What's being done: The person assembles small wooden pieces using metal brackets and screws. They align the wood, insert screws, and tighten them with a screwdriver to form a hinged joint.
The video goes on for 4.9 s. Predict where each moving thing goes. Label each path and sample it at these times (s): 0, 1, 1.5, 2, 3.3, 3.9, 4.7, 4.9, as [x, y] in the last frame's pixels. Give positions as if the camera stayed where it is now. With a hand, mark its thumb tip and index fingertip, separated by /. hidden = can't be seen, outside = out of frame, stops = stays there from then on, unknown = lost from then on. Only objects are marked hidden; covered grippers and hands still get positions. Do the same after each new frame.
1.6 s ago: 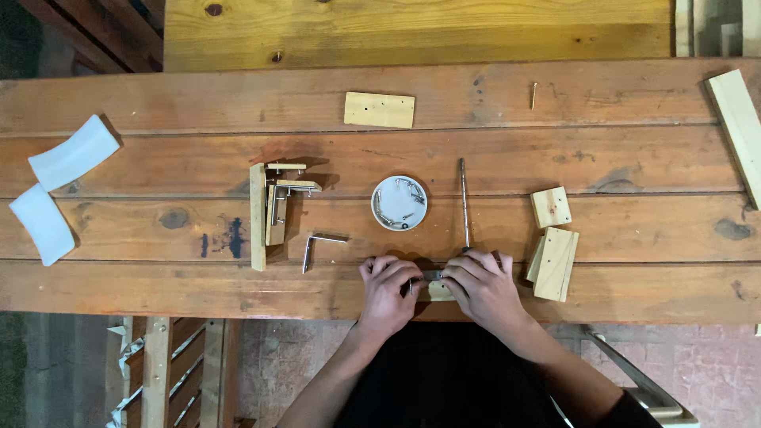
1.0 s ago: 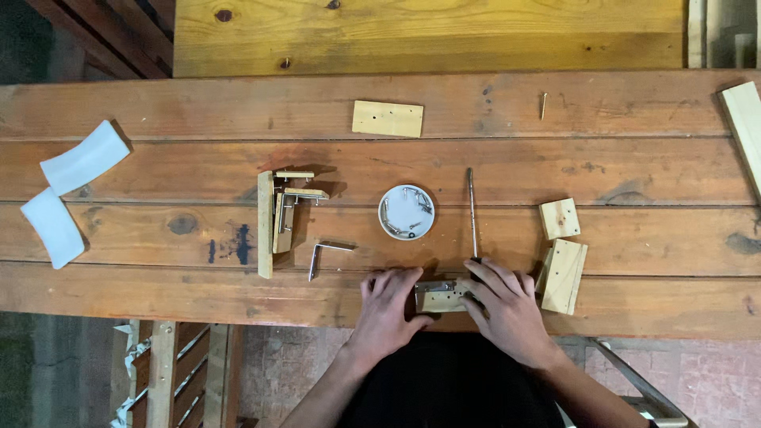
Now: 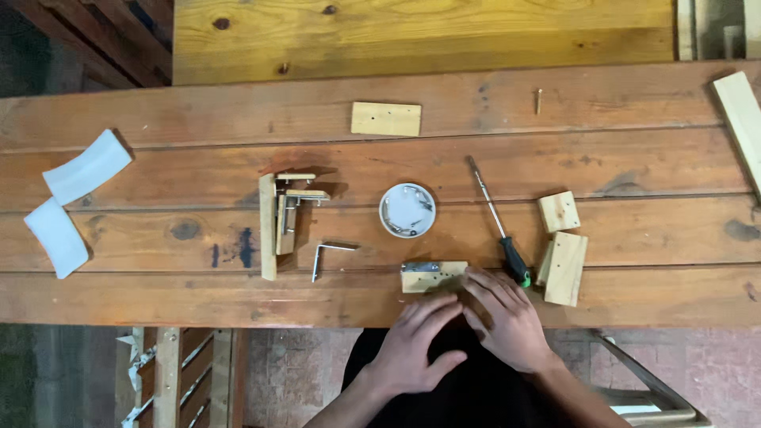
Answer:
drilled wooden plate with metal bracket attached: [434, 277] [434, 277] [434, 277] [434, 277] [457, 286] [464, 285] [451, 286] [450, 286]
small square wooden block with holes: [559, 212] [569, 207] [552, 224] [470, 284] [406, 282] [421, 277] stops
left hand: [463, 356]/[463, 314] [555, 228]/[541, 201] [541, 235]/[540, 212] [464, 288]/[451, 266] [391, 286]/[398, 253] [418, 287]/[420, 267] [423, 278]/[418, 265] [424, 280]/[418, 263]
right hand: [467, 310]/[461, 283] [569, 232]/[580, 209] [549, 253]/[561, 217] [484, 277]/[484, 260] [454, 312]/[455, 269] [453, 304]/[456, 256] [432, 304]/[444, 264] [432, 302]/[442, 262]

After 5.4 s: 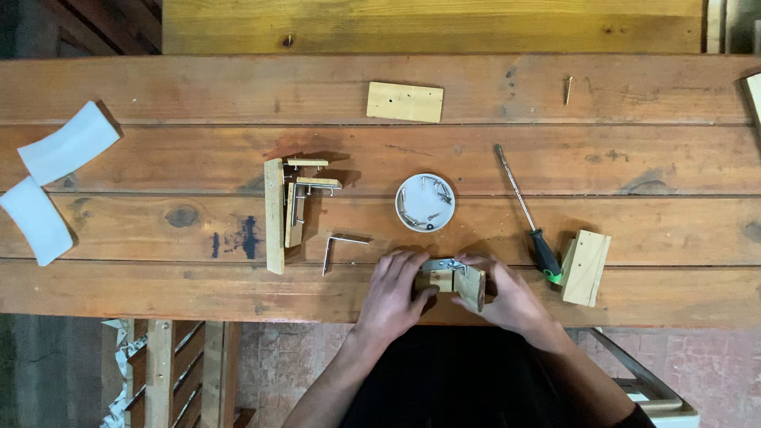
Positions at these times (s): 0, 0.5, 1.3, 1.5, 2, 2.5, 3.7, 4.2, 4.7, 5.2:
drilled wooden plate with metal bracket attached: [470, 285] [468, 285] [474, 285] [469, 291] [469, 289] [470, 288] [472, 260] [479, 249] [469, 249] [465, 249]
small square wooden block with holes: [438, 279] [437, 278] [436, 278] [435, 278] [436, 277] [435, 277] [434, 277] [433, 272] [438, 290] [533, 264]
left hand: [435, 291]/[430, 252] [435, 289]/[429, 272] [433, 287]/[416, 265] [433, 287]/[418, 267] [431, 285]/[424, 271] [432, 284]/[424, 272] [440, 286]/[436, 238] [431, 272]/[417, 239] [429, 305]/[433, 284] [526, 279]/[527, 262]
right hand: [451, 299]/[463, 259] [448, 299]/[461, 262] [458, 301]/[468, 261] [455, 307]/[462, 267] [455, 306]/[462, 267] [455, 305]/[462, 266] [476, 296]/[509, 236] [483, 263]/[487, 234] [474, 276]/[475, 236] [535, 287]/[536, 264]

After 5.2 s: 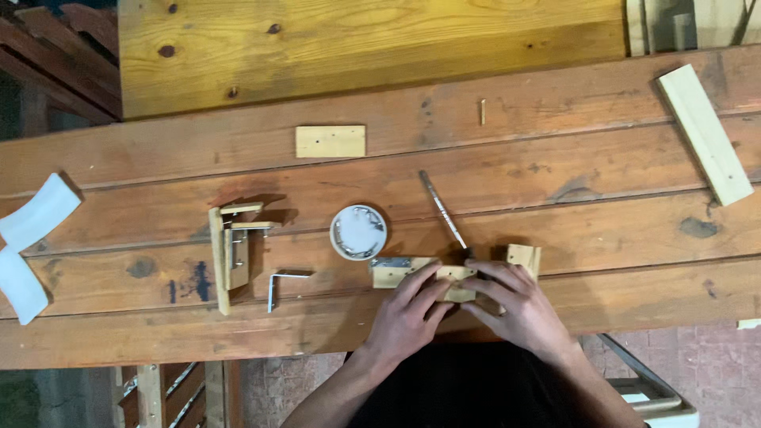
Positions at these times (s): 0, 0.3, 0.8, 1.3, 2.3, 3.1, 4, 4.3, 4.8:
drilled wooden plate with metal bracket attached: [404, 272] [404, 272] [404, 272] [404, 272] [408, 273] [428, 295] [429, 304] stops
small square wooden block with holes: [457, 284] [505, 226] [509, 216] stops
rectangular wooden plate: [521, 269] [521, 269] hidden hidden [354, 301] [363, 292] [384, 291] stops
left hand: [451, 300]/[448, 283] [495, 282]/[492, 269] [542, 281]/[500, 236] [506, 310]/[497, 262] [350, 315]/[346, 300] [364, 308]/[369, 297] [386, 297]/[384, 284] [386, 298]/[382, 287] [385, 297]/[380, 281]
right hand: [464, 305]/[461, 283] [504, 250]/[511, 230] [527, 260]/[525, 242] [526, 276]/[524, 263] [416, 290]/[415, 262] [433, 311]/[434, 292] [416, 313]/[411, 273] stops

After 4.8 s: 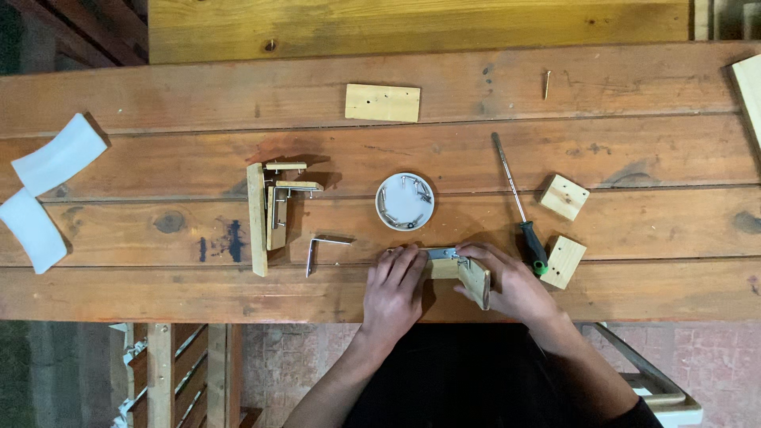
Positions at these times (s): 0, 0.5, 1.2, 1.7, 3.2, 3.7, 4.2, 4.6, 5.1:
left hand: [429, 271]/[426, 254] [441, 280]/[436, 261] [428, 281]/[438, 259] [428, 288]/[440, 259] [430, 285]/[441, 261] [430, 284]/[439, 259] [425, 286]/[438, 264] [419, 263]/[420, 259] [430, 263]/[426, 255]
right hand: [459, 288]/[456, 252] [456, 291]/[456, 252] [494, 251]/[474, 222] [421, 225]/[424, 225] [436, 262]/[434, 256] [437, 267]/[436, 260] [429, 265]/[423, 257] [427, 269]/[439, 259] [431, 269]/[438, 257]

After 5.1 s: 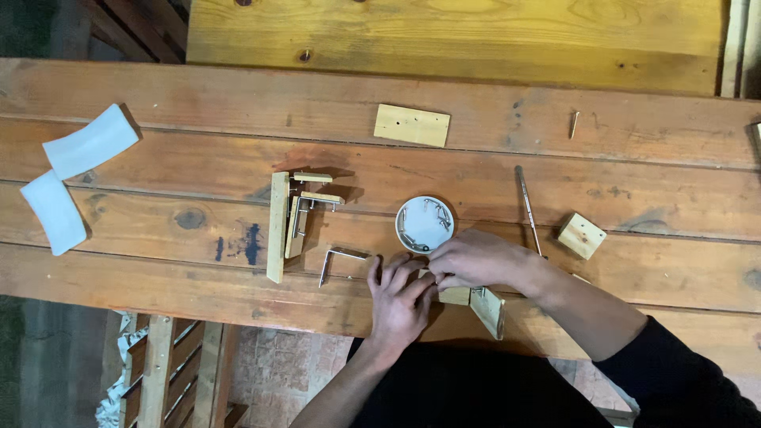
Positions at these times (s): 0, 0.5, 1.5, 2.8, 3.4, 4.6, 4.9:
drilled wooden plate with metal bracket attached: [486, 310] [487, 310] [487, 310] [483, 309] [480, 306] [470, 292] [473, 288]
screwdriver with black and green handle: [536, 238] [536, 238] [536, 238] [536, 238] [534, 249] [463, 335] [469, 346]
right hand: [440, 293]/[449, 281] [445, 285]/[443, 282] [439, 287]/[444, 286] [501, 315]/[482, 278] [511, 297]/[498, 287] [457, 327]/[481, 308] [476, 367]/[486, 308]

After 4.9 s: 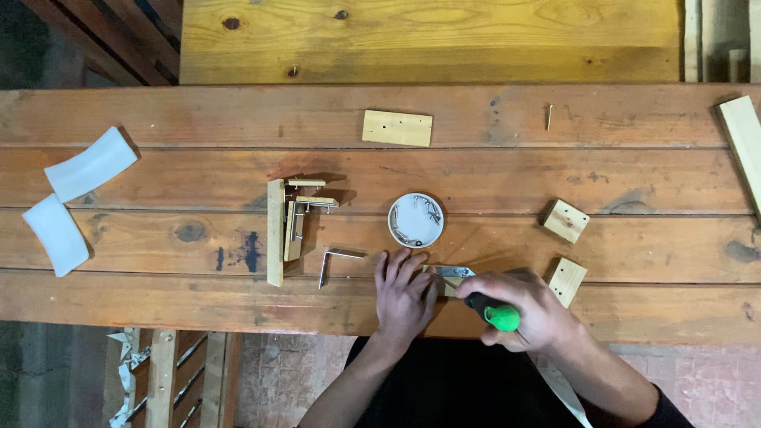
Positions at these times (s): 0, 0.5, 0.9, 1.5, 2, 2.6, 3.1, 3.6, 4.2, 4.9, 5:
screwdriver with black and green handle: [463, 294] hidden [491, 350] hidden [477, 369] [500, 361] hidden [498, 369] [461, 335] [476, 324] [477, 321]
right hand: [477, 344]/[483, 286] [496, 344]/[470, 319] [461, 345]/[474, 308] [464, 347]/[452, 323] [456, 345]/[465, 315] [442, 330]/[482, 307] [485, 353]/[455, 323] [455, 352]/[458, 318] [444, 324]/[482, 297] [448, 293]/[491, 294] [448, 290]/[495, 292]

